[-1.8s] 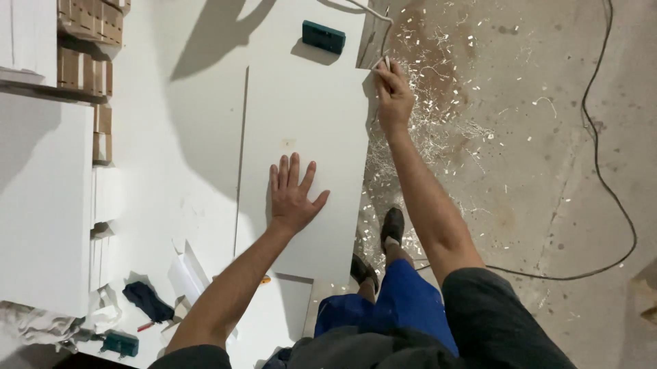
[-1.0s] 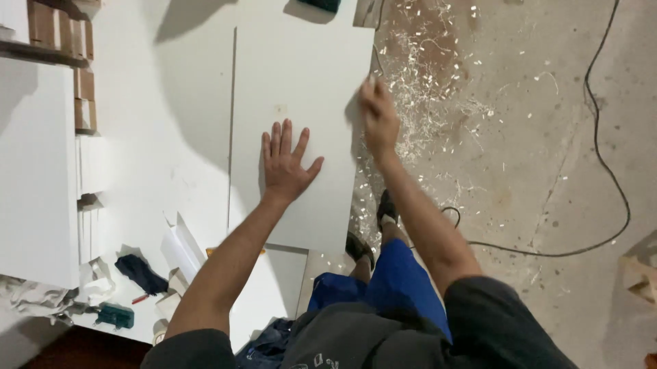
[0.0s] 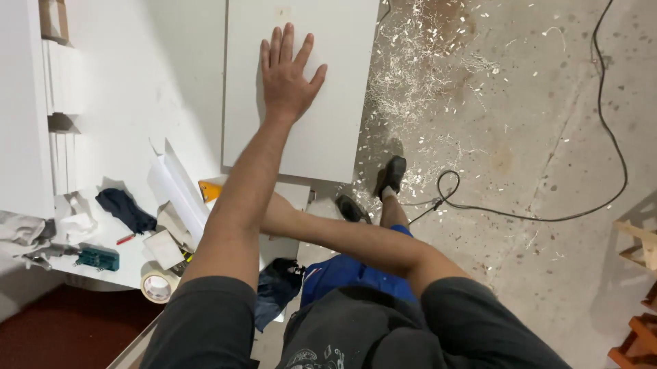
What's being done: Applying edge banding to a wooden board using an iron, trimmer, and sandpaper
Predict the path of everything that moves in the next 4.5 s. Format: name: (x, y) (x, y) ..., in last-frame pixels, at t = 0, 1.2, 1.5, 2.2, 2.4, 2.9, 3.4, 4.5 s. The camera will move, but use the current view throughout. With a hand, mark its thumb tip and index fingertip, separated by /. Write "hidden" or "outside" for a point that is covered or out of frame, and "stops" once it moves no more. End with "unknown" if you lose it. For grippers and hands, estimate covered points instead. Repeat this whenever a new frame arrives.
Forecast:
yellow scraper: (211, 191) (341, 202) (341, 195) (360, 109) (366, 70) outside outside (285, 193)
left hand: (323, 66)/(311, 36) (323, 65)/(312, 37) (323, 65)/(312, 37) (325, 60)/(312, 31) (325, 58)/(313, 29) (325, 60)/(313, 30) (326, 58)/(315, 29) (225, 171)/(235, 182)
right hand: (263, 248)/(267, 236) (343, 201)/(340, 203) (343, 194)/(340, 193) (363, 102)/(359, 103) (370, 61)/(364, 63) outside outside (300, 199)/(288, 181)

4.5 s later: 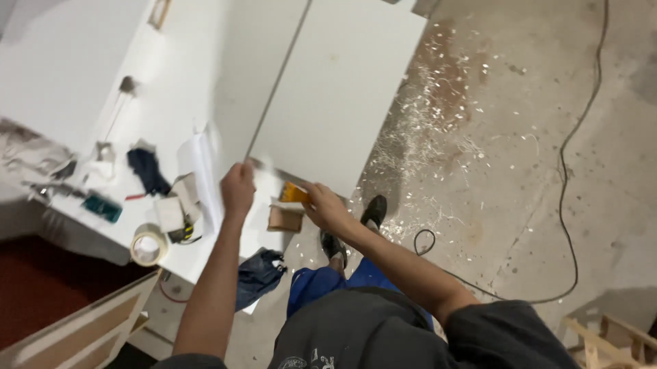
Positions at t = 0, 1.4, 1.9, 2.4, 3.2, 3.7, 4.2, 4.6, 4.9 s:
folded brown sandpaper: (285, 219) (368, 188) (382, 148) (359, 192) (356, 185) (375, 154) (415, 64) (408, 69) (394, 109)
left hand: (252, 162)/(255, 174) (358, 106)/(351, 81) (358, 108)/(351, 82) (359, 105)/(351, 81) (358, 108)/(349, 84) (358, 109)/(350, 83) (359, 112)/(351, 85) stops
right hand: (306, 203)/(301, 184) (357, 200)/(361, 193) (374, 162)/(377, 153) (359, 197)/(361, 185) (353, 186)/(353, 179) (370, 163)/(376, 150) (402, 82)/(400, 76) (394, 93)/(396, 82) (385, 117)/(387, 107)

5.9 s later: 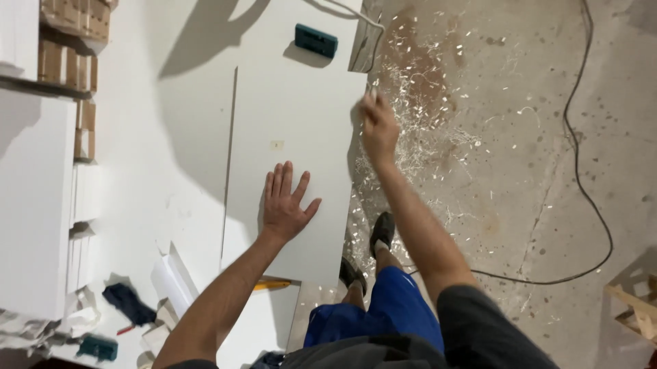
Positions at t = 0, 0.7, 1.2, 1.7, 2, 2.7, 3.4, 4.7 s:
folded brown sandpaper: (371, 96) (346, 186) (329, 270) (331, 242) (329, 245) (352, 71) (330, 222) (314, 315)
right hand: (362, 101)/(359, 92) (341, 196)/(342, 187) (333, 270)/(333, 255) (329, 266)/(332, 251) (324, 266)/(322, 263) (334, 121)/(341, 116) (329, 237)/(326, 228) (305, 335)/(305, 336)

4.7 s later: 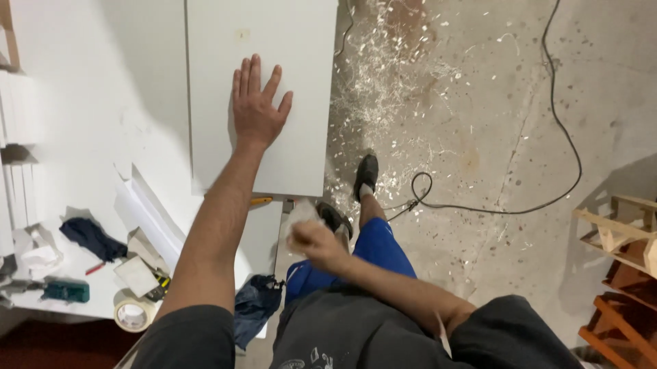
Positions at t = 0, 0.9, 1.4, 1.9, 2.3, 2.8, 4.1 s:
folded brown sandpaper: (300, 220) (270, 235) stops
left hand: (290, 90)/(280, 65) (264, 78)/(250, 61) (266, 80)/(250, 61) (270, 79)/(252, 64) (271, 79)/(254, 63) (271, 76)/(253, 60) (275, 71)/(250, 53)
right hand: (291, 235)/(290, 236) outside (315, 15)/(329, 20) (329, 196)/(332, 200) (326, 177)/(326, 177) (325, 86)/(328, 89) outside

